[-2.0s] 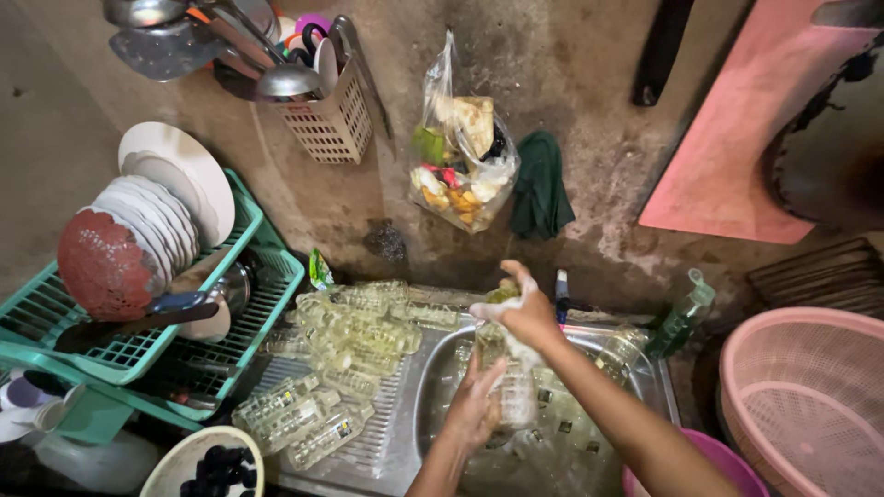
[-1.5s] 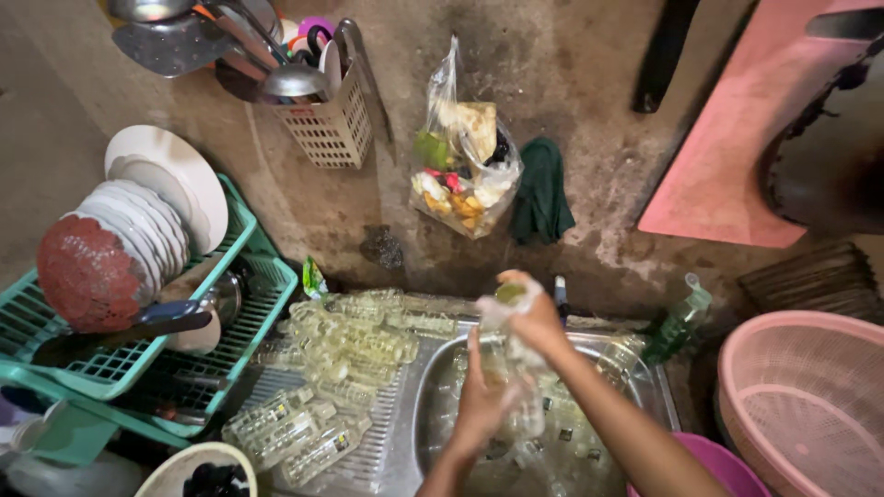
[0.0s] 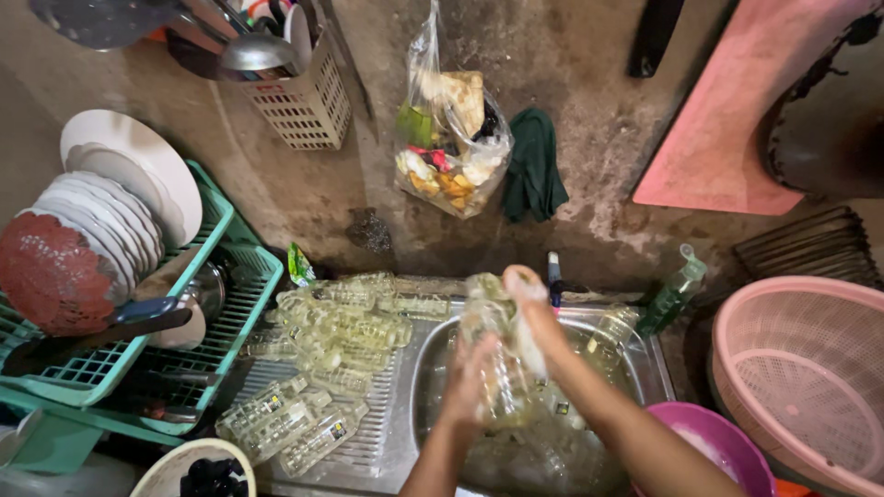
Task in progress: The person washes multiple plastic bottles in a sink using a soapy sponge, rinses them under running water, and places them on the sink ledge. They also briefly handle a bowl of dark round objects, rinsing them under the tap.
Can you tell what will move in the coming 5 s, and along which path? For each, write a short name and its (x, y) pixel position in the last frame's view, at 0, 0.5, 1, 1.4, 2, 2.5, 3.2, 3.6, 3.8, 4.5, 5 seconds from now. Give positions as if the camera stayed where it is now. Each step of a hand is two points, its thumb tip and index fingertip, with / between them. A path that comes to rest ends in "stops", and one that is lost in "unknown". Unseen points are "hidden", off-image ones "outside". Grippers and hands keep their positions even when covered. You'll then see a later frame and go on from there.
soapy yellow-green sponge: (522, 293) (497, 295) (472, 386) (515, 320) (527, 287) (488, 353) (428, 452) (453, 418) (494, 391) (590, 375) (601, 379)
clear plastic bottle: (497, 352) (494, 367) (462, 351) (484, 341) (508, 372) (482, 395) (386, 473) (345, 470) (349, 461) stops
left hand: (492, 340)/(486, 319) (473, 339)/(500, 345) (445, 325)/(469, 321) (474, 339)/(488, 333) (529, 386)/(502, 342) (463, 374)/(490, 375) (367, 463)/(358, 493) (344, 469)/(324, 494) (376, 437)/(328, 434) (555, 377)/(562, 349) (564, 389)/(572, 357)
right hand: (505, 277)/(508, 266) (472, 306)/(476, 282) (453, 401)/(453, 371) (497, 326)/(503, 293) (504, 304)/(509, 276) (478, 347)/(473, 344) (419, 431)/(407, 429) (452, 390)/(432, 405) (500, 350)/(479, 369) (614, 355)/(590, 354) (622, 367)/(593, 373)

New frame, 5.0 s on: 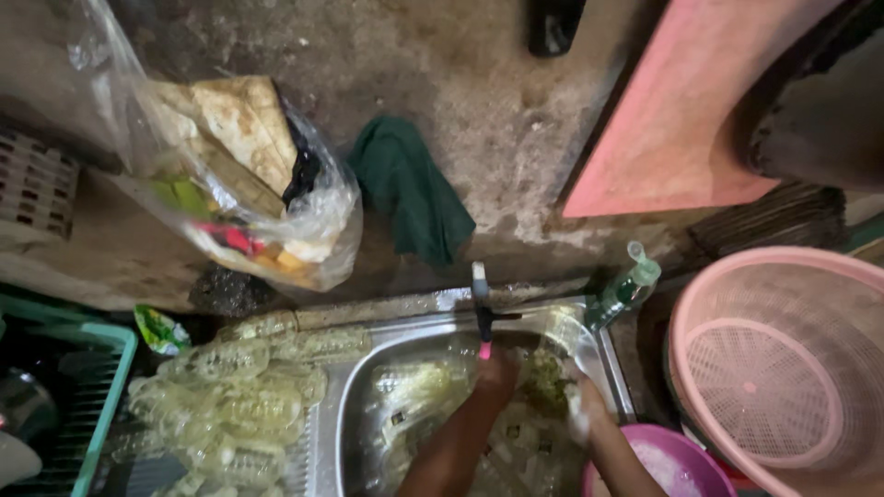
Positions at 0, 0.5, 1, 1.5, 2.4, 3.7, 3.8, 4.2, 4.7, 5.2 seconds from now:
soapy yellow-green sponge: (548, 381) (514, 396) (443, 382) (450, 361) (450, 356) (433, 394) (407, 451) (435, 386) (422, 366) (434, 362)
clear plastic bottle: hidden (446, 439) outside outside outside outside outside outside outside outside
left hand: (513, 388)/(518, 349) (432, 442)/(427, 402) (410, 435)/(415, 392) (438, 468)/(404, 413) outside/(448, 446) (385, 410)/(382, 380) (365, 394)/(366, 380) (371, 407)/(417, 402) (386, 424)/(446, 435) (427, 479)/(446, 426)
right hand: (569, 365)/(539, 374) (519, 364)/(505, 363) (429, 403)/(433, 361) (439, 383)/(445, 343) (441, 388)/(439, 339) (414, 414)/(424, 378) (388, 481)/(407, 418) (401, 397)/(404, 366) (403, 392)/(400, 355) (418, 391)/(412, 348)

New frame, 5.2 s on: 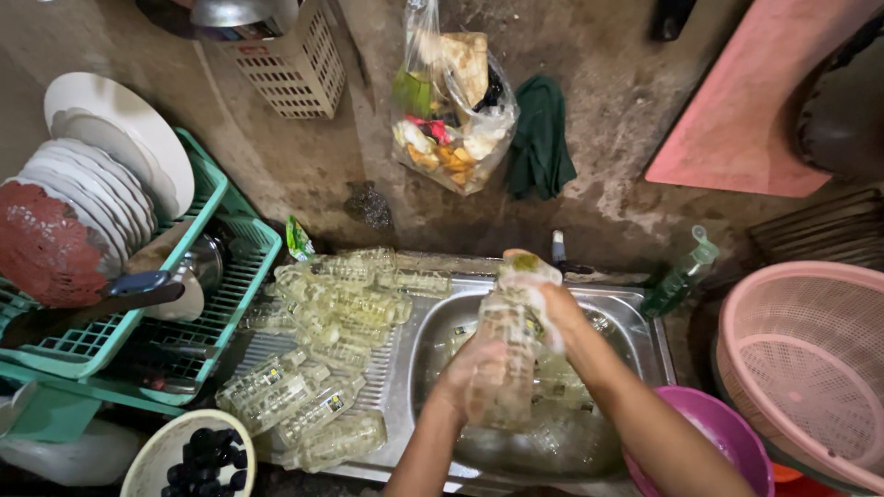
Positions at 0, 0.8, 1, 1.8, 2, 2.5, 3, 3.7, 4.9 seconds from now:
soapy yellow-green sponge: (524, 268) (497, 302) (467, 348) (490, 351) (470, 348) (421, 370) (455, 353) (569, 353) (612, 347)
clear plastic bottle: (504, 359) (477, 325) (463, 335) (441, 356) (373, 382) (290, 408) (295, 402) (283, 396) (283, 396)
clear plastic bottle: hidden hidden hidden hidden hidden hidden hidden (531, 338) (587, 326)
left hand: (506, 346)/(521, 324) (477, 317)/(491, 321) (456, 308)/(475, 307) (479, 378)/(456, 339) (395, 379)/(396, 365) (305, 389)/(298, 431) (336, 395)/(326, 398) (529, 341)/(533, 344) (602, 347)/(581, 307)
right hand: (508, 284)/(505, 259) (484, 312)/(486, 286) (456, 371)/(454, 340) (483, 362)/(475, 336) (462, 367)/(458, 335) (411, 387)/(410, 365) (448, 348)/(436, 349) (575, 321)/(560, 332) (616, 331)/(606, 329)

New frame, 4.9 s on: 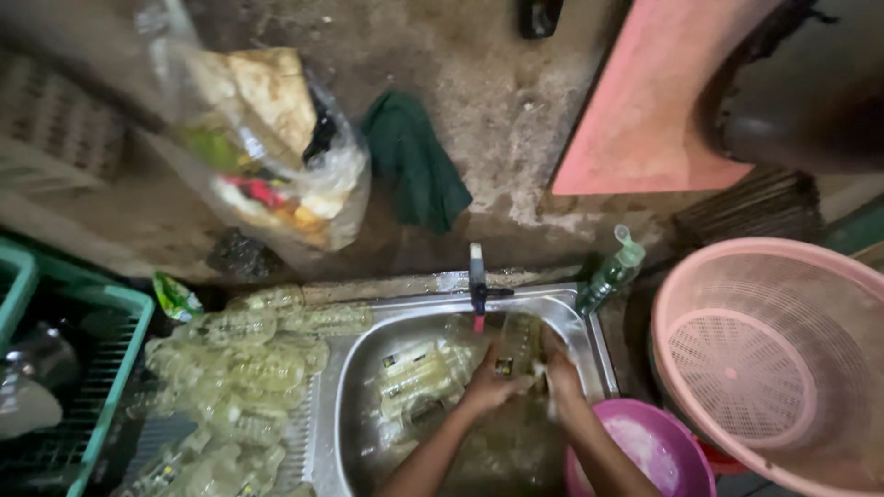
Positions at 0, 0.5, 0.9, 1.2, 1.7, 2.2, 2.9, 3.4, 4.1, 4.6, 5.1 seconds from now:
soapy yellow-green sponge: (548, 359) (470, 363) (447, 384) (482, 307) (487, 302) (480, 322) (427, 415) (411, 427) (407, 451) (442, 400) (430, 408)
clear plastic bottle: (517, 351) (471, 369) (434, 340) (450, 369) (452, 399) (437, 407) (420, 449) (411, 407) (373, 390) (379, 379) (299, 446)
left hand: (533, 374)/(509, 329) (489, 450)/(464, 369) (422, 366)/(421, 333) (431, 384)/(427, 340) (428, 403)/(452, 370) (429, 421)/(427, 374) (460, 439)/(451, 386) (389, 379)/(415, 363) (344, 361)/(346, 346) (368, 388)/(394, 362) (338, 451)/(327, 429)
right hand: (550, 343)/(541, 338) (455, 377)/(473, 339) (432, 387)/(453, 348) (464, 316)/(465, 299) (458, 313)/(465, 288) (443, 355)/(464, 310) (404, 430)/(416, 391) (417, 426)/(415, 375) (397, 453)/(397, 403) (422, 411)/(426, 380) (420, 429)/(427, 383)

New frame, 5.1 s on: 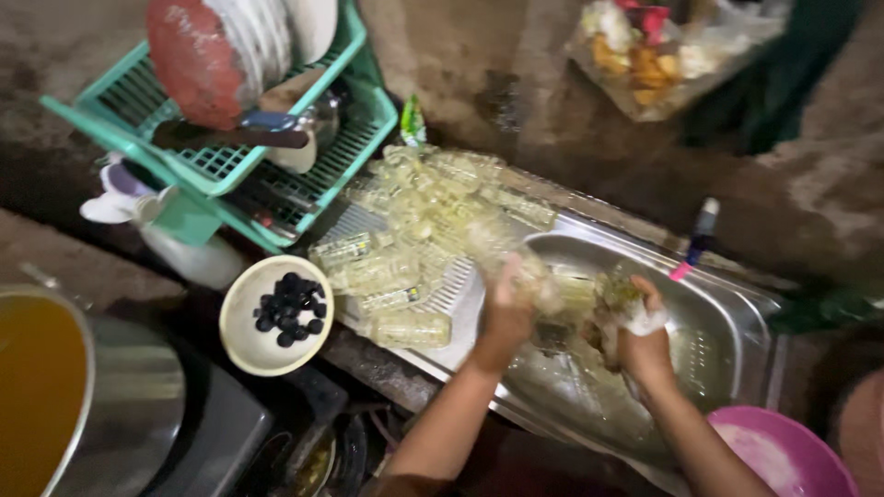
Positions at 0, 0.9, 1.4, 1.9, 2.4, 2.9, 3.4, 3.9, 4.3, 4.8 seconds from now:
soapy yellow-green sponge: (619, 304) (632, 281) (631, 324) (626, 299) (642, 297) (655, 275) (741, 224) (755, 219) (722, 229) (758, 231)
clear plastic bottle: (508, 262) (404, 245) stops
clear plastic bottle: hidden hidden (585, 314) (614, 287) (628, 267) (642, 254) (660, 295) (662, 303) stops
left hand: (529, 287)/(527, 266) (557, 264)/(556, 251) (568, 321)/(571, 289) (613, 314)/(600, 286) (626, 313)/(625, 259) (622, 276)/(623, 245) (640, 282)/(665, 297) (665, 339)/(686, 311) (657, 336)/(659, 278) (670, 319)/(663, 253)
right hand: (603, 313)/(624, 283) (635, 248)/(623, 252) (634, 294)/(622, 298) (614, 303)/(614, 294) (623, 303)/(628, 283) (634, 284)/(651, 261) (712, 223)/(694, 215) (714, 236)/(729, 197) (702, 236)/(723, 204) (722, 224)/(716, 218)

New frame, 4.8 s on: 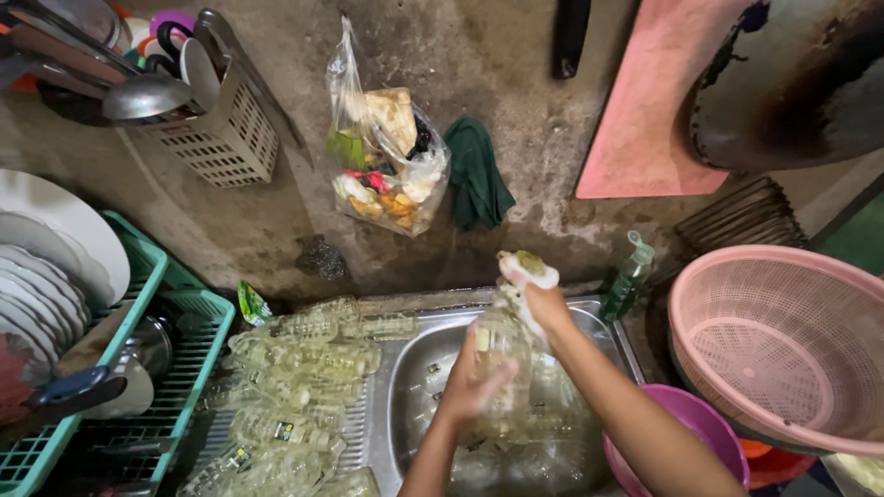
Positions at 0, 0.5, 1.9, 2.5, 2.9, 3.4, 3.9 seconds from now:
soapy yellow-green sponge: (529, 268) (480, 303) (451, 340) (472, 349) (498, 287) (446, 378) (431, 428)
clear plastic bottle: (503, 359) (481, 359) (438, 315) (452, 313) (481, 330) (390, 360) (257, 476)
left hand: (514, 367)/(484, 317) (460, 334)/(489, 342) (420, 297)/(441, 297) (439, 322)/(453, 316) (493, 359)/(469, 325) (404, 375)/(378, 380) (296, 451)/(255, 471)
right hand: (505, 275)/(502, 272) (455, 323)/(472, 281) (441, 365)/(445, 318) (458, 368)/(442, 349) (476, 296)/(474, 274) (452, 405)/(435, 382) (415, 421)/(413, 420)

